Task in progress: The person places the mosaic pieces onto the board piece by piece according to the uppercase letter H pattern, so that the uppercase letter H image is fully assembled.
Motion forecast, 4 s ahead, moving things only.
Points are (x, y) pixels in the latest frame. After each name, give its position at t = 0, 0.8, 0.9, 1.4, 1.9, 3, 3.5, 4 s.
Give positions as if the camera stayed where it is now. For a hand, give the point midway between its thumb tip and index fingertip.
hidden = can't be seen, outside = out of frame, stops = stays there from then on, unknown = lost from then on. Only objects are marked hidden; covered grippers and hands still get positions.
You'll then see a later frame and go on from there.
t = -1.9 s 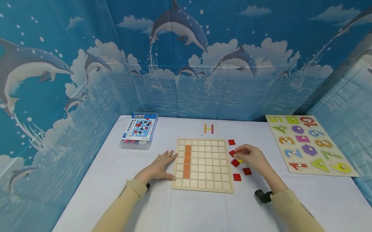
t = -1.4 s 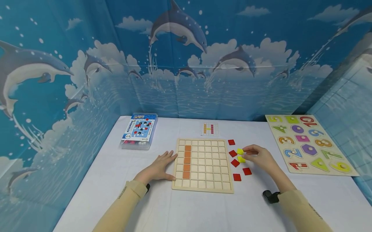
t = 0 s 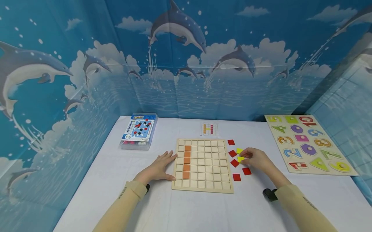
yellow square tile: (241, 160) (238, 154) (233, 153) (199, 157) (195, 161) stops
right hand: (246, 159) (243, 154) (237, 154) (206, 157) (200, 160) (223, 146) (247, 143) (247, 144)

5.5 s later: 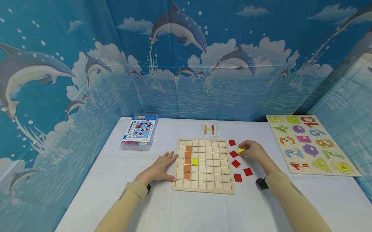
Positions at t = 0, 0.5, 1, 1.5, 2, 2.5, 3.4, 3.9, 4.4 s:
yellow square tile: (241, 150) (243, 152) (225, 150) (205, 159) (202, 161) stops
right hand: (245, 151) (247, 152) (230, 148) (210, 157) (207, 159) (208, 159) (214, 156) (244, 156) (253, 159)

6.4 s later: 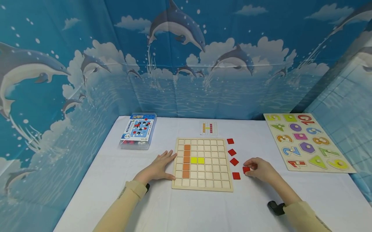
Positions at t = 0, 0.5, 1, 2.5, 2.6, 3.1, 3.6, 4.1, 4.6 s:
red square tile: (246, 170) (247, 171) (243, 164) (209, 143) (208, 144) (208, 147) stops
right hand: (251, 170) (251, 172) (247, 165) (214, 142) (214, 142) (213, 146) (213, 148) (222, 143) (237, 149)

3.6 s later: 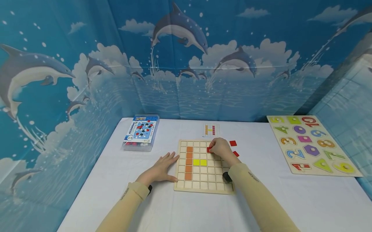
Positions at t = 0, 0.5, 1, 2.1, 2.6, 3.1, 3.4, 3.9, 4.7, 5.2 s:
red square tile: (237, 164) (237, 164) (237, 164) (237, 164) (237, 164) (236, 163) (236, 163) (237, 163) (220, 149) (213, 150)
right hand: (215, 150) (224, 145) (240, 151) (244, 157) (242, 159) (241, 163) (242, 163) (242, 164) (225, 149) (218, 148)

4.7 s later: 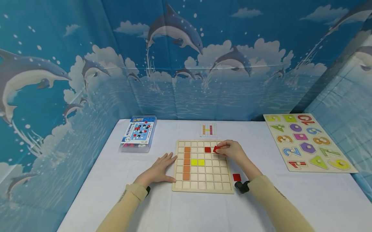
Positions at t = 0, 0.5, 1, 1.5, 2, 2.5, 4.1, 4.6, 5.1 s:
red square tile: (217, 149) (210, 150) (208, 155) stops
right hand: (223, 148) (215, 148) (213, 153) (213, 154) (215, 154) (226, 156) (241, 173) (241, 176) (241, 178)

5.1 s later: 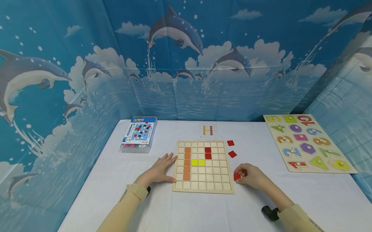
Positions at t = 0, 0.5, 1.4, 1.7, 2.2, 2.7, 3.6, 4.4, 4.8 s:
red square tile: (237, 177) (238, 174) (215, 157) (211, 158) (209, 162) stops
right hand: (241, 178) (242, 176) (219, 156) (215, 157) (214, 161) (215, 162) (236, 150) (241, 148) (239, 149)

